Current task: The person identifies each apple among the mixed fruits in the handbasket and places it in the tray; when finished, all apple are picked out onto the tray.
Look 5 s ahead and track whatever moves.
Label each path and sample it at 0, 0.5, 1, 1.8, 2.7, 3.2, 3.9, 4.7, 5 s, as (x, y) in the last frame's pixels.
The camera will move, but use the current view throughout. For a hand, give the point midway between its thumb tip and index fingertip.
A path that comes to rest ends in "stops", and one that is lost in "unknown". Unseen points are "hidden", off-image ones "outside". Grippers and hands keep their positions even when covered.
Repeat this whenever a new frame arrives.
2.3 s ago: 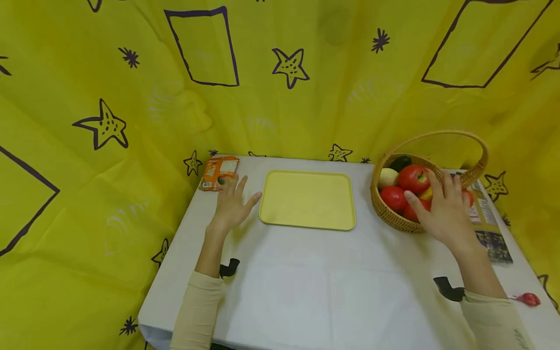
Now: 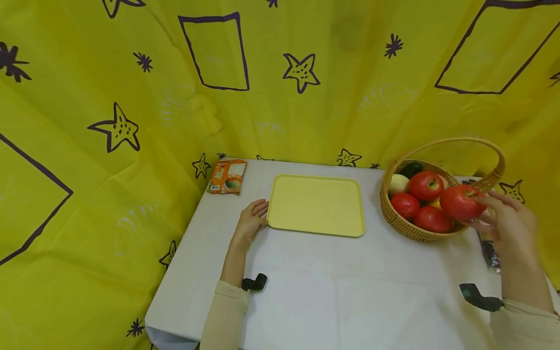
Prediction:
red apple: hidden (445, 194) (419, 190) (382, 184) (340, 178) (327, 178) (310, 178) (294, 181) (292, 183)

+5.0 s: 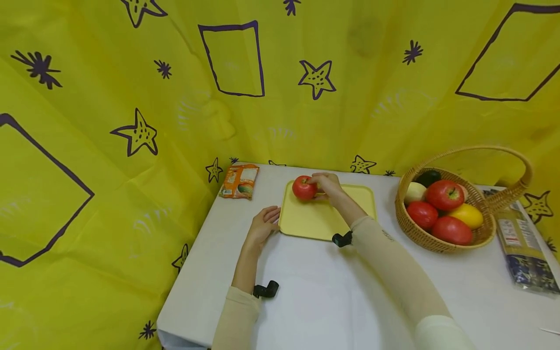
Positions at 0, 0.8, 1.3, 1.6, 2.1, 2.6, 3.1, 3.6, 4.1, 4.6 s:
right hand: (314, 178) (309, 177) (319, 176) (331, 172) (358, 169) (394, 173) (431, 175) (467, 175) (474, 180) (461, 182)

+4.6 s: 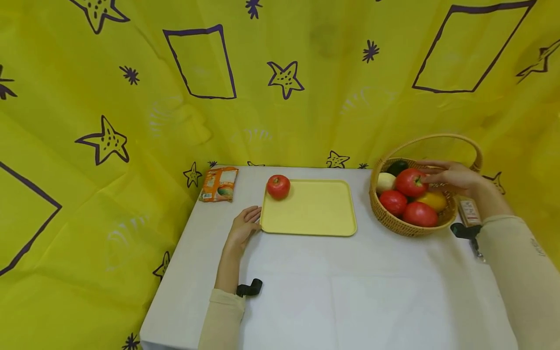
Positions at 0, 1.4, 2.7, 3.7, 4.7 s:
red apple: (411, 183) (414, 181) (412, 180) (383, 184) (339, 182)
right hand: (424, 171) (426, 171) (430, 173) (401, 176) (351, 172)

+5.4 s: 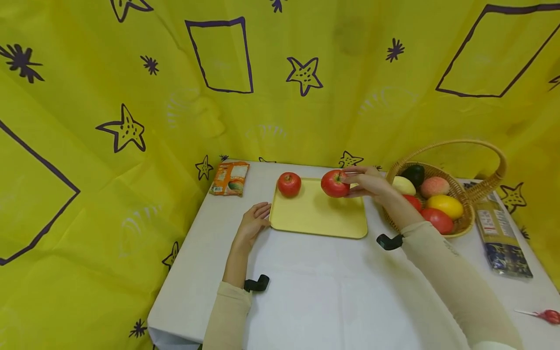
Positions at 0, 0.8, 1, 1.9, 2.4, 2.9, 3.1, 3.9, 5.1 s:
red apple: (335, 184) (323, 186) (320, 185) stops
right hand: (346, 175) (333, 178) (331, 178) (331, 177) (339, 175) (361, 175) (373, 179) (417, 185) (449, 201)

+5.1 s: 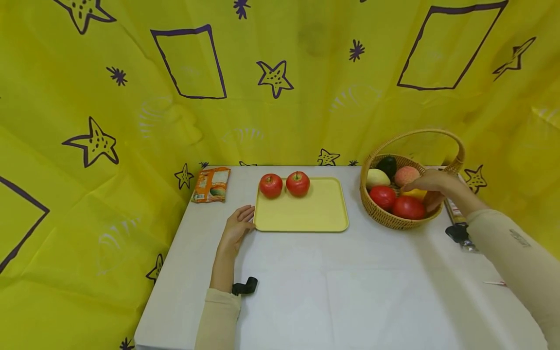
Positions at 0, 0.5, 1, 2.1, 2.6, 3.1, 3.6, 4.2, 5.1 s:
red apple: (409, 208) (409, 208) (409, 207) (400, 182) (392, 179) (373, 180) (356, 181) (332, 183) (307, 187)
right hand: (419, 188) (414, 194) (413, 194) (408, 171) (404, 168) (385, 170) (367, 172) (342, 173) (314, 180)

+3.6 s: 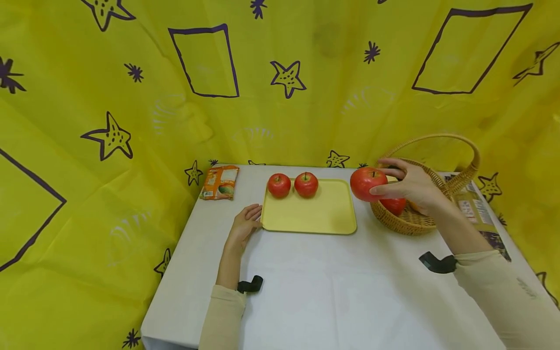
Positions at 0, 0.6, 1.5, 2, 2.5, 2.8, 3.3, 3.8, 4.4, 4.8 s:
red apple: (368, 184) (343, 184) (317, 189) (302, 192) (289, 197) (283, 201) (278, 206) stops
right hand: (379, 175) (353, 175) (324, 181) (310, 187) (296, 192) (289, 197) (283, 202) (281, 203) (298, 191) (319, 182)

